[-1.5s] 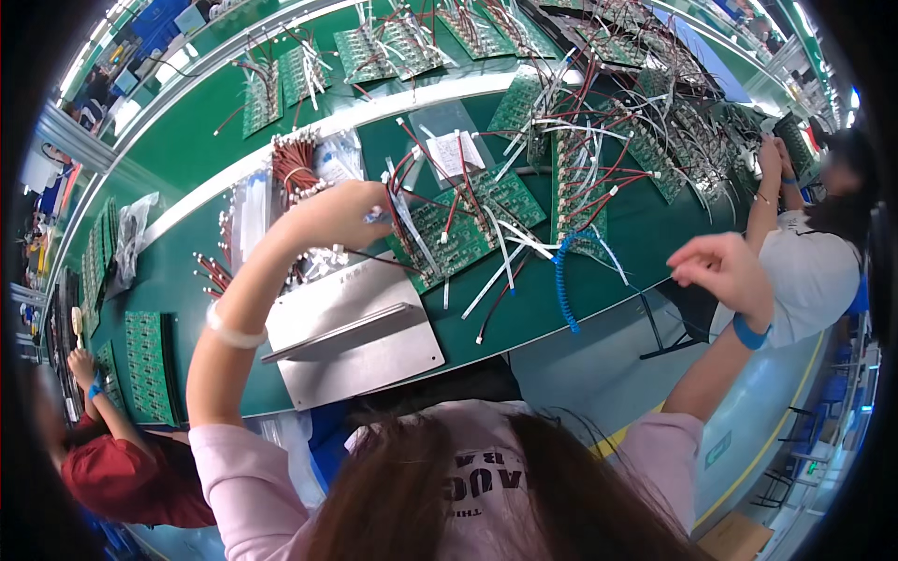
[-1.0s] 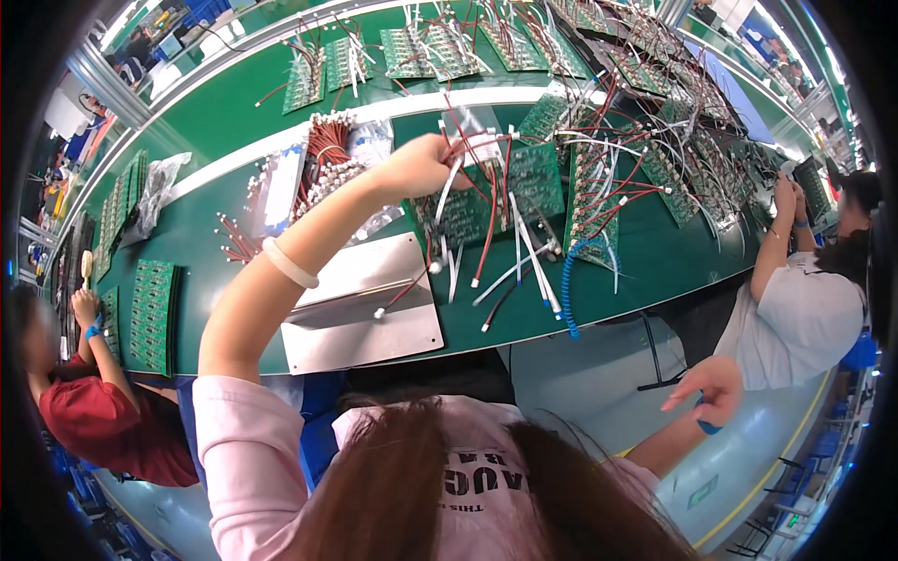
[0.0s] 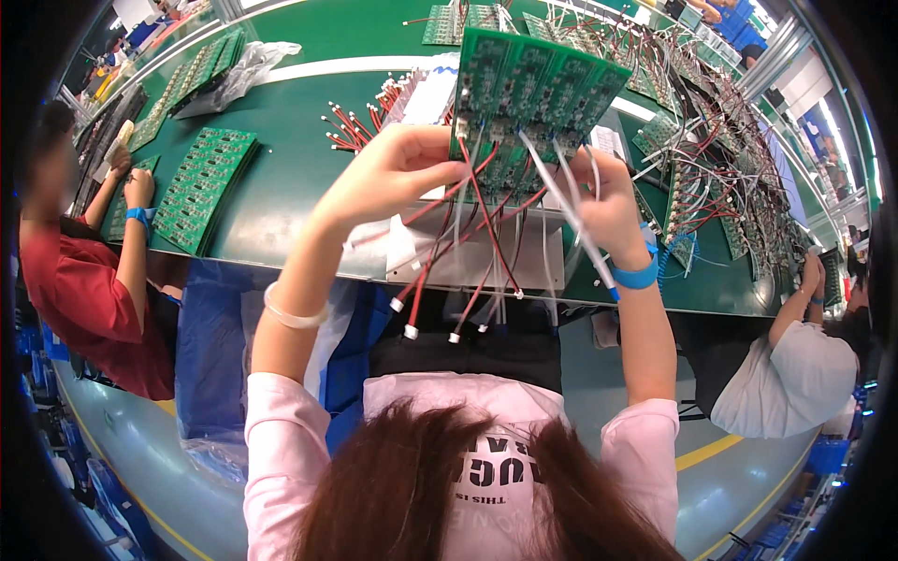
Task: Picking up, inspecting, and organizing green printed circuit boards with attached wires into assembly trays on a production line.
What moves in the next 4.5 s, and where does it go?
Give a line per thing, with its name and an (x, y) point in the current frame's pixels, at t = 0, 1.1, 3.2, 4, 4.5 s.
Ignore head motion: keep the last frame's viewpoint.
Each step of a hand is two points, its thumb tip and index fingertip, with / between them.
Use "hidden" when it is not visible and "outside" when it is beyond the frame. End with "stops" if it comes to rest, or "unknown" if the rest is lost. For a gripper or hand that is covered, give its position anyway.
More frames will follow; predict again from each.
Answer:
wide green circuit board panel with wires: (530, 112) (606, 138) (530, 187) (516, 107) (524, 108)
left hand: (462, 175)/(479, 159) (448, 167)/(466, 135) (464, 153)/(486, 149) (478, 182)/(475, 169) (475, 176)/(482, 165)
right hand: (554, 173)/(548, 161) (583, 196)/(578, 174) (618, 173)/(580, 144) (537, 150)/(539, 147) (535, 153)/(533, 132)

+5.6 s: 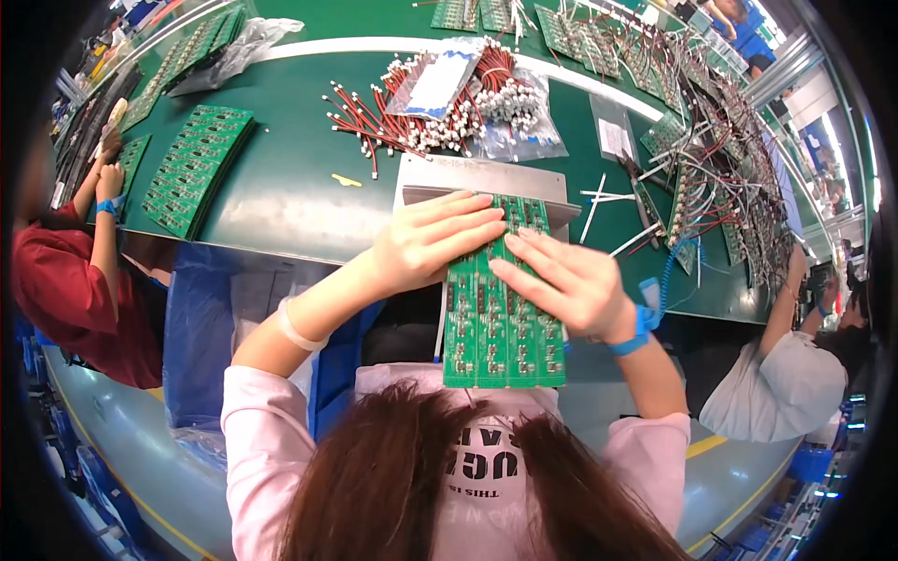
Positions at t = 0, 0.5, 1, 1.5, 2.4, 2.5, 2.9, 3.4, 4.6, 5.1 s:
wide green circuit board panel with wires: (502, 292) (587, 146) (754, 188) (717, 232) (601, 115) stops
long green circuit board panel with wires: (688, 210) (688, 210) (688, 210) (680, 210) (672, 210) (670, 212) (746, 202) (658, 174) (543, 97) (548, 72)
blue coiled cord: (666, 273) (666, 273) (666, 273) (666, 273) (666, 273) (666, 273) (724, 282) (704, 304) (559, 226) (537, 214)
left hand: (477, 245)/(498, 218) (503, 173)/(500, 196) (207, 266)/(194, 286) (525, 241)/(543, 184) (580, 113)/(570, 114) (586, 114)/(570, 111) (627, 138)/(620, 127) (652, 166)/(648, 164) (503, 117)/(514, 109) (495, 116)/(502, 90)
right hand: (539, 274)/(519, 251) (631, 171)/(614, 145) (771, 239)/(773, 214) (761, 259)/(754, 231) (698, 217)/(696, 217) (695, 213)/(694, 216) (765, 224)/(762, 207) (713, 151)/(695, 138) (575, 178)/(569, 163) (640, 168)/(649, 122)

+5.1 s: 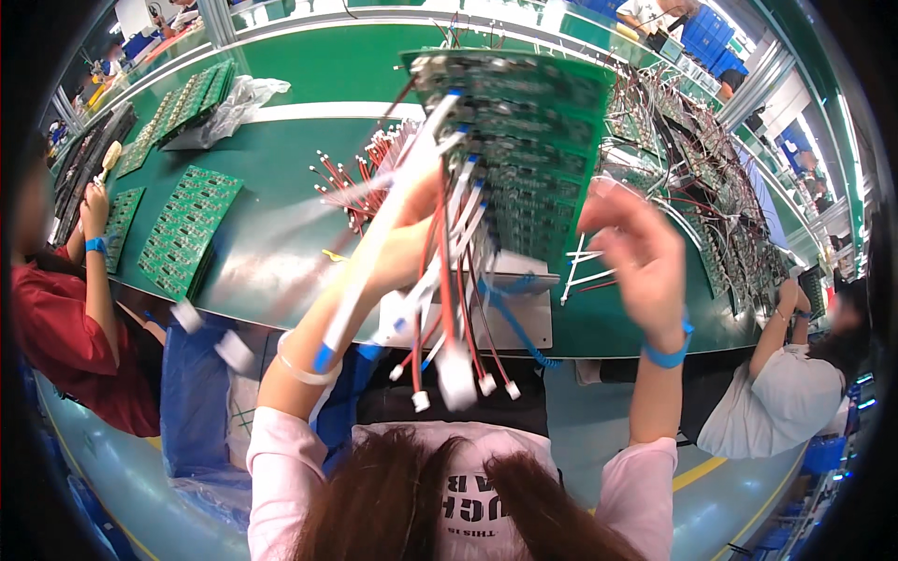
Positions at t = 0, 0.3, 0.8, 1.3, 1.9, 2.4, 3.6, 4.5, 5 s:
long green circuit board panel with wires: (522, 147) (615, 160) (733, 189) (764, 244) (741, 295) (737, 276) (468, 240) (467, 272) (502, 180)
blue coiled cord: (508, 309) (528, 327) (621, 285) (661, 249) (665, 260) (630, 299) hidden hidden hidden
left hand: (470, 204)/(478, 174) (563, 202)/(566, 184) (564, 128)/(569, 128) (692, 295)/(689, 292) (689, 290)/(685, 289) (651, 330)/(658, 322) (392, 257)/(397, 236) (391, 267)/(405, 234) (484, 209)/(481, 227)
right hand: (610, 239)/(618, 191) (683, 182)/(700, 120) (815, 204)/(817, 182) (847, 285)/(852, 268) (803, 310)/(809, 295) (799, 301)/(801, 289) (566, 256)/(561, 237) (580, 296)/(563, 267) (587, 252)/(578, 236)

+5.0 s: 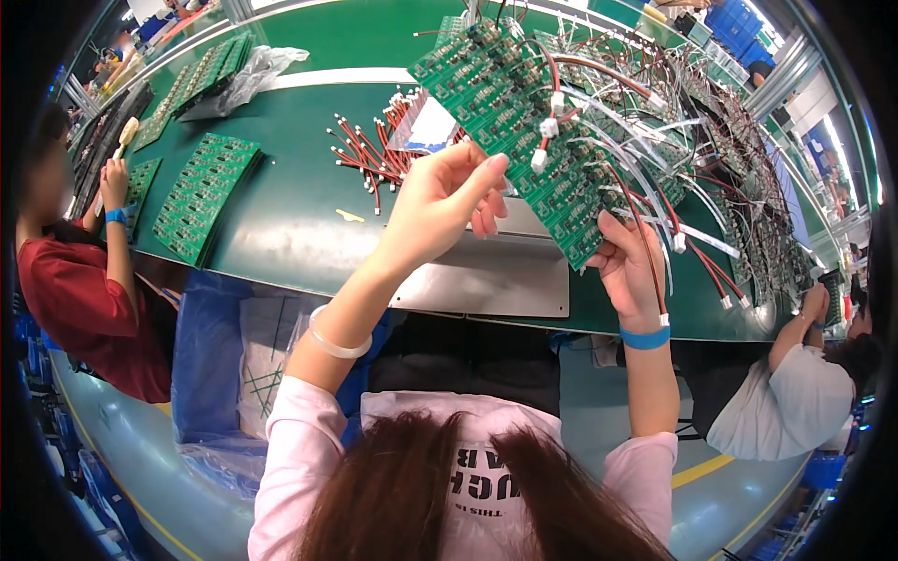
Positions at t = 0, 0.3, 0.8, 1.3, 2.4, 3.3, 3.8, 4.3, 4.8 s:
long green circuit board panel with wires: (522, 140) (622, 126) (750, 186) (765, 276) (706, 265) stops
small green circuit board with wires: hidden hidden hidden (664, 161) (677, 201) (669, 246) (574, 197) (537, 205) (525, 279)
long thin green board edge strip: hidden (522, 233) (446, 224) (219, 431) hidden hidden hidden hidden hidden
left hand: (502, 165)/(499, 185) (475, 227)/(472, 215) (324, 231)/(331, 226) (167, 413)/(168, 419) (688, 200)/(681, 210) (676, 277)/(663, 286) (555, 210)/(555, 202) (440, 235)/(452, 217) (489, 260)/(506, 244)
right hand: (610, 219)/(601, 202) (675, 216)/(668, 209) (751, 254)/(751, 250) (762, 339)/(762, 330) (700, 361)/(689, 373) (699, 270)/(698, 258) (604, 223)/(584, 209) (549, 226)/(547, 206) (554, 274)/(535, 255)

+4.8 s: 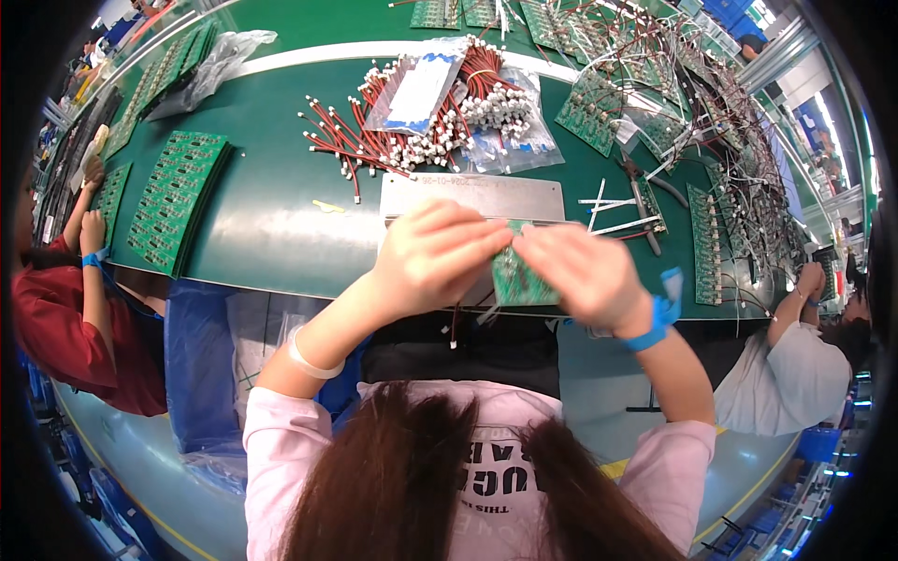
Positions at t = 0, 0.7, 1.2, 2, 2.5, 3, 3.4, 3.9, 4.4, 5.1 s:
small green circuit board with wires: (522, 266) (557, 210) (693, 201) (686, 230) (685, 239) (684, 240) (682, 241) (685, 240) (697, 252) (696, 257)
short thin green board edge strip: hidden hidden (539, 222) (537, 221) (531, 221) (524, 220) (519, 220) (478, 217) (483, 219) (551, 223)
left hand: (484, 250)/(503, 233) (527, 228)/(514, 247) (485, 232)/(514, 215) (489, 243)/(514, 227) (491, 245)/(516, 229) (490, 242)/(514, 223) (472, 237)/(494, 217) (441, 212)/(457, 195) (435, 210)/(449, 210) (525, 210)/(524, 212)
right hand: (555, 263)/(534, 244) (579, 220)/(555, 227) (704, 224)/(695, 217) (693, 245)/(685, 234) (693, 250)/(683, 239) (697, 258)/(684, 248) (690, 251)/(682, 257) (694, 253)/(689, 259) (703, 266)/(697, 264) (699, 265)/(695, 270)

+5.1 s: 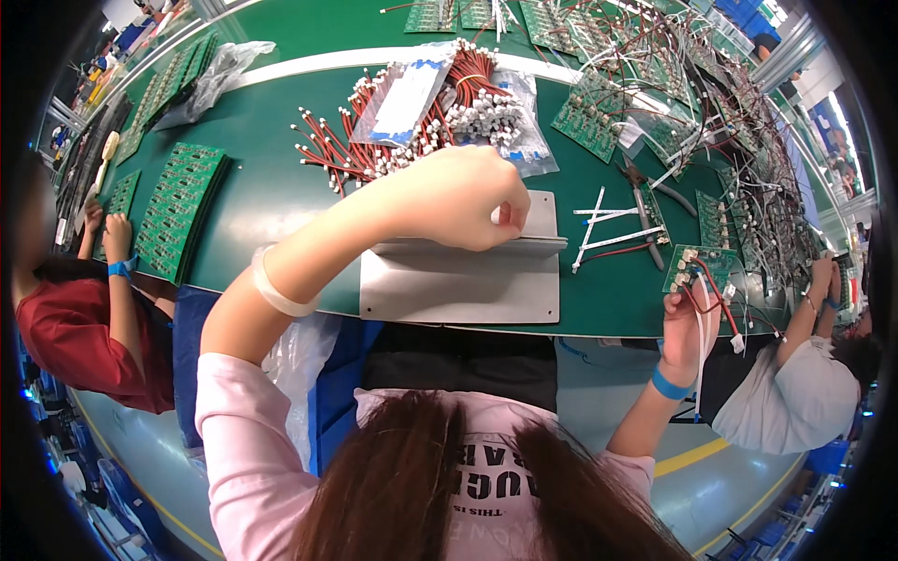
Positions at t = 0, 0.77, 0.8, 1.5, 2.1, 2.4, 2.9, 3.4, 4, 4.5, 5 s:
small green circuit board with wires: (702, 271) (714, 283) (714, 283) (753, 298) (736, 276) (726, 271) (728, 275) (720, 314) (701, 331) (673, 246) hidden
narrow green circuit board with wires: (652, 213) (652, 213) (652, 213) (652, 213) (652, 213) (652, 213) (652, 213) (671, 207) (702, 196) (691, 208) (633, 213)
short thin green board edge strip: (533, 238) (602, 273) (604, 274) (599, 291) (593, 306) hidden hidden hidden hidden hidden hidden
left hand: (508, 224)/(507, 225) (573, 259)/(575, 248) (575, 267)/(579, 255) (600, 291)/(605, 282) (536, 297)/(557, 280) (578, 329)/(589, 287) (263, 376)/(264, 356) (635, 252)/(687, 245) (718, 183)/(707, 187) (704, 189)/(699, 191) (629, 207)/(624, 206)
right hand: (703, 281)/(699, 286) (715, 299)/(711, 288) (715, 298)/(711, 288) (747, 322)/(745, 306) (730, 300)/(727, 288) (720, 295)/(715, 283) (719, 304)/(715, 287) (719, 329)/(719, 316) (721, 337)/(718, 324) (686, 238)/(680, 251) (660, 214)/(653, 213)

